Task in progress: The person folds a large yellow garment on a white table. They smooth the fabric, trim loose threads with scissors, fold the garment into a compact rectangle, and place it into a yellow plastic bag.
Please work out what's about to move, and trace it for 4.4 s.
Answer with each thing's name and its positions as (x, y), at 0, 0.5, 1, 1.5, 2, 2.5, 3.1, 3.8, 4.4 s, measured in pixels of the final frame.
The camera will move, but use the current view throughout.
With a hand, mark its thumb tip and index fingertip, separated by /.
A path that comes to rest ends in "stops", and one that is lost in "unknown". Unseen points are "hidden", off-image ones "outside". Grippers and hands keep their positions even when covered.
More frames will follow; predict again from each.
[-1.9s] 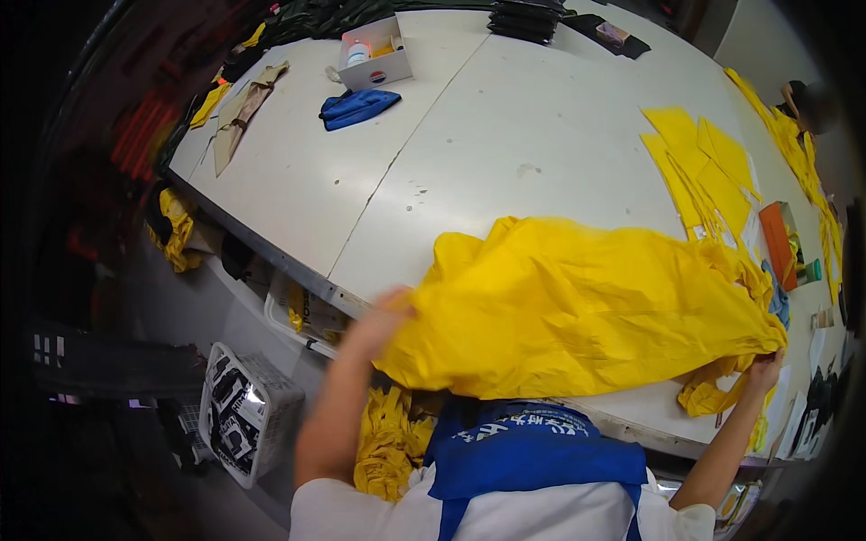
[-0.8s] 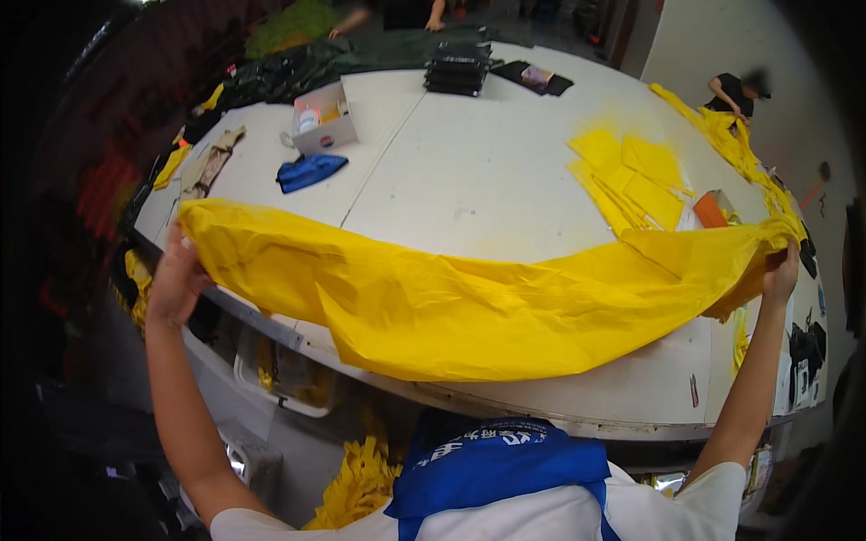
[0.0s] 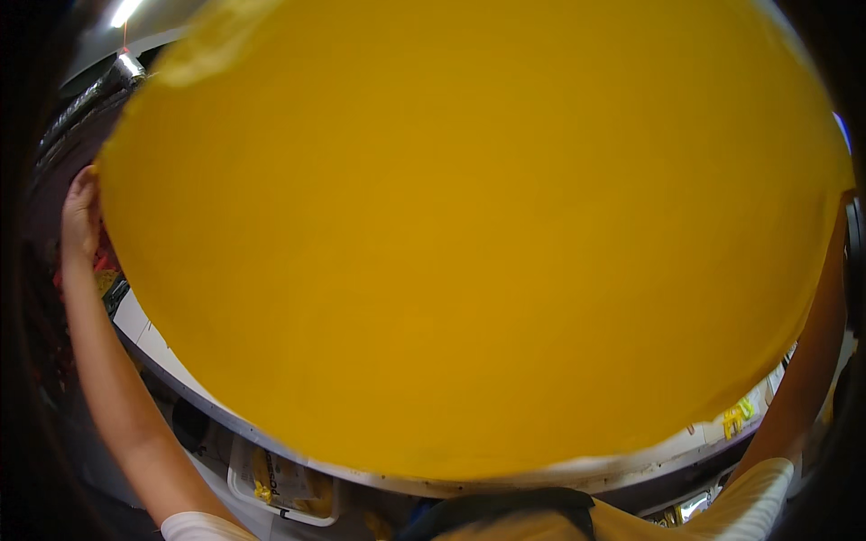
large yellow raincoat: (467, 237) (512, 301) (519, 337) (518, 339) (529, 316) (531, 295) (490, 362) (555, 365) (501, 373)
small thread snips: (690, 422) (690, 422) (690, 422) (690, 422) (690, 422) (690, 422) (690, 422) (690, 422) (731, 401)
left hand: (90, 177)/(96, 167) (378, 219)/(368, 201) (406, 375)/(391, 377) (385, 344)/(388, 348) (407, 302)/(404, 301) (340, 201)/(347, 201) (316, 453)/(321, 452) (349, 418)/(341, 395) (362, 431)/(347, 411)

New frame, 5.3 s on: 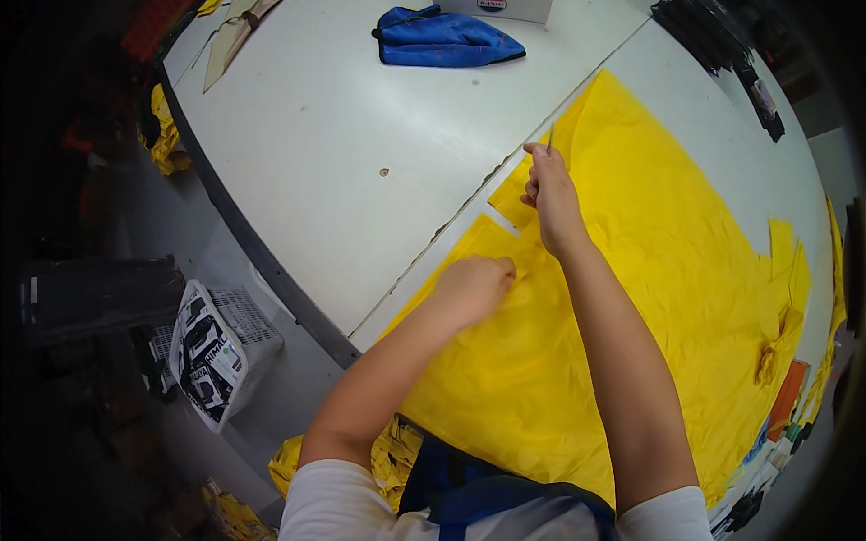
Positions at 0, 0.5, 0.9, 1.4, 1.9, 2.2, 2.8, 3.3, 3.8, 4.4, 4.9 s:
large yellow raincoat: (595, 311) (611, 280) (612, 279) (612, 279) (591, 309) (591, 309) (591, 309) (684, 421) (663, 388) (678, 409) (663, 382)
small thread snips: (549, 142) (557, 188) (526, 209) (528, 211) (690, 407) (717, 504) (713, 485) stops
left hand: (503, 274)/(503, 264) (503, 216)/(498, 196) (494, 213)/(501, 196) (495, 216)/(504, 197) (459, 255)/(450, 216) (561, 376)/(588, 342) (634, 465)/(649, 444) (627, 455)/(649, 433) (632, 506)/(652, 492) (622, 510)/(643, 498) (634, 512)/(654, 503)
right hand: (541, 148)/(522, 155) (562, 179)/(532, 178) (535, 222)/(542, 207) (531, 222)/(537, 208) (685, 414)/(693, 407) (713, 504)/(716, 504) (641, 532)/(660, 522) outside outside (697, 490)/(696, 486) (587, 514)/(583, 499)

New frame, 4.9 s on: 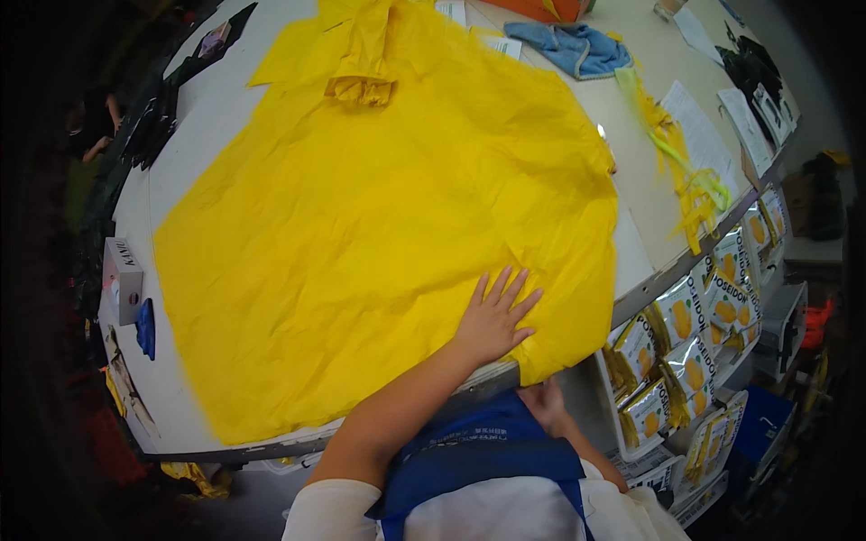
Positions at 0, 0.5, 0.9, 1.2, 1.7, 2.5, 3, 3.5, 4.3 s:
large yellow raincoat: (386, 230) (342, 264) (353, 256) (362, 254) (307, 297) (266, 313) (287, 291) (340, 244) (264, 307)
small thread snips: (605, 141) hidden hidden hidden hidden hidden hidden (627, 138) (399, 339)
left hand: (532, 327)/(541, 289) (502, 355)/(507, 327) (424, 390)/(434, 369) (316, 391)/(312, 372) (287, 387)/(278, 383) (345, 373)/(346, 360) (323, 373)/(318, 342) (350, 358)/(322, 317) (351, 372)/(335, 354)
right hand: (552, 362)/(526, 357) (431, 412)/(408, 391) (608, 183)/(592, 163) (604, 170)/(596, 167) (443, 356)/(420, 343) (353, 373)/(343, 340) (460, 270)/(446, 254) (631, 145)/(634, 136) (376, 359)/(364, 345)

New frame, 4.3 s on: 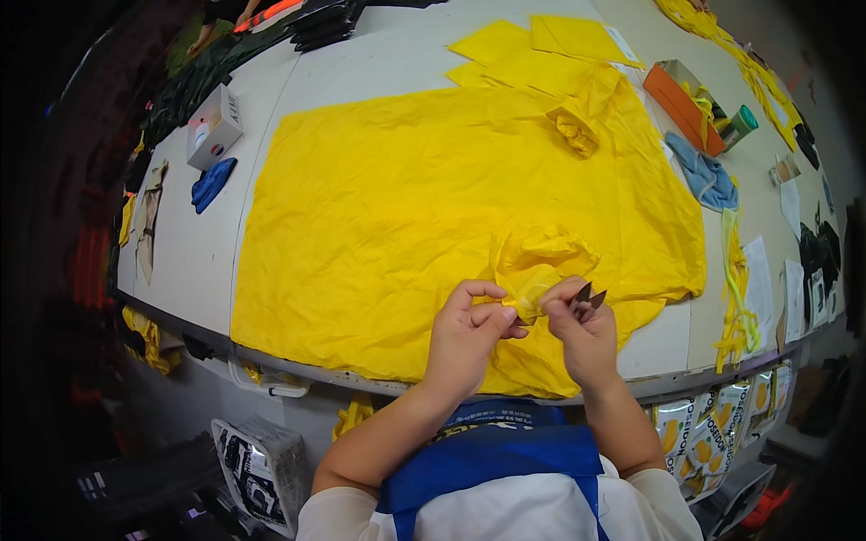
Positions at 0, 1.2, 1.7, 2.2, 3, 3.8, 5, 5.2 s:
large yellow raincoat: (467, 223) (465, 227) (463, 230) (468, 229) (467, 229) (426, 243) stops
small thread snips: (587, 299) (544, 332) (564, 340) (549, 339) (683, 330) stops
left hand: (509, 312)/(499, 293) (515, 337)/(494, 316) (501, 321)/(505, 311) (504, 326)/(505, 314) (476, 355)/(479, 305) (347, 346)/(340, 317) (320, 306)/(317, 300) (325, 293)/(324, 286)
right hand: (546, 310)/(543, 295) (549, 346)/(557, 323) (557, 347)/(572, 325) (551, 347)/(561, 326) (561, 300)/(533, 292) (496, 392)/(502, 349) unknown

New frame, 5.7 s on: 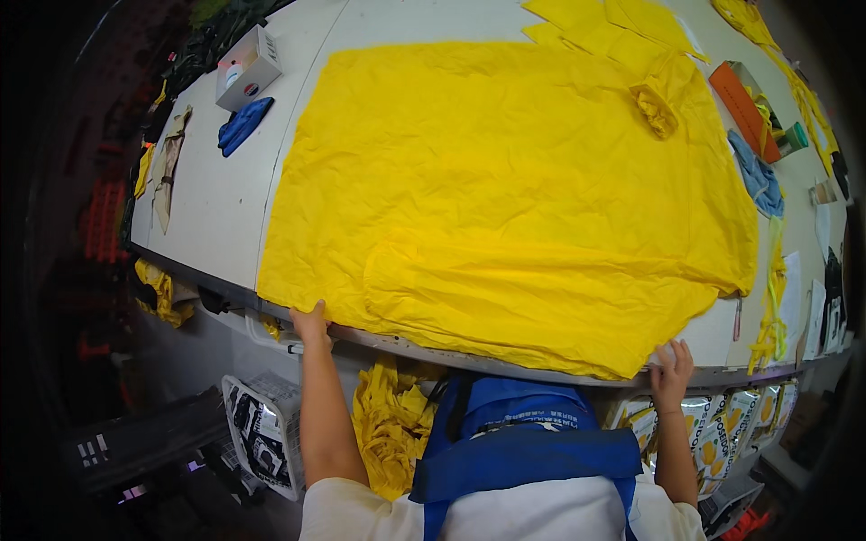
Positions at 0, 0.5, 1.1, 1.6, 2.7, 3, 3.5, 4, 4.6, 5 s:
large yellow raincoat: (503, 203) (512, 221) (523, 207) (535, 207) (455, 205) (492, 198) (557, 203) (545, 218) (563, 215) (569, 217)
left hand: (317, 302)/(295, 304) (271, 280)/(271, 270) (600, 311)/(606, 297) (541, 316)/(547, 306) (276, 262)/(262, 254) (391, 234)/(387, 201) (572, 106)/(558, 91) (377, 147)/(389, 127) (619, 100)/(609, 108) (638, 114)/(629, 115)
right hand: (663, 362)/(663, 344) (706, 316)/(708, 314) (670, 222)/(675, 223) (666, 220)/(670, 223) (634, 269)/(637, 241) (635, 261)/(645, 228) (608, 183)/(600, 157) (665, 240)/(661, 223) (725, 221)/(722, 210) (728, 228)/(725, 225)

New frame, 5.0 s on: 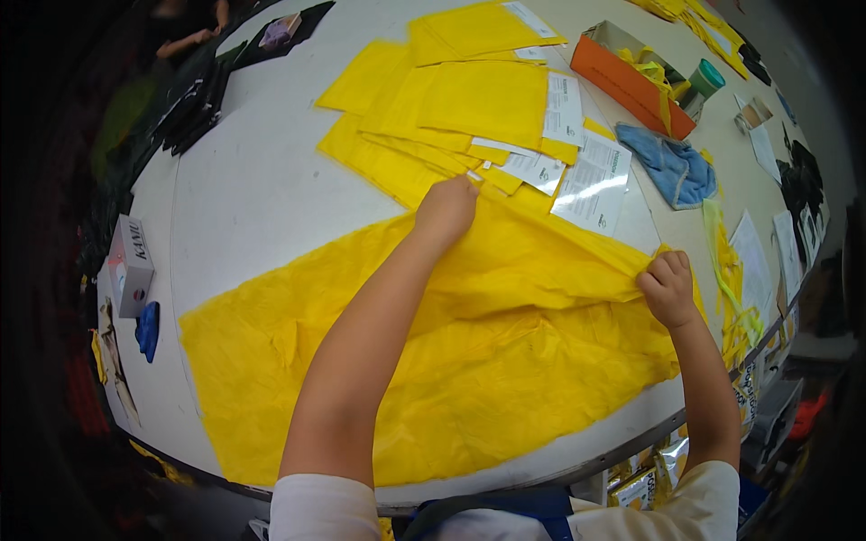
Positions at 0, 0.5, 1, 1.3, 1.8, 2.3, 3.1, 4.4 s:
large yellow raincoat: (447, 345) (404, 348) (344, 363) (347, 372) (362, 376) (386, 390) (410, 380) (405, 390)
small thread snips: (690, 383) (690, 383) (690, 383) (690, 383) (690, 383) (690, 383) (703, 358) (730, 340)
left hand: (481, 194)/(472, 196) (273, 317)/(252, 309) (340, 441)/(327, 425) (372, 446)/(365, 418) (411, 484)/(393, 460) (451, 493)/(442, 482) (459, 489)/(472, 466) (473, 499)/(486, 481)
right hand: (644, 282)/(639, 282) (597, 295)/(584, 273) (374, 383)/(363, 360) (420, 400)/(409, 391) (491, 438)/(472, 426) (487, 495)/(481, 493) (698, 368)/(700, 359) (720, 341)/(724, 331)

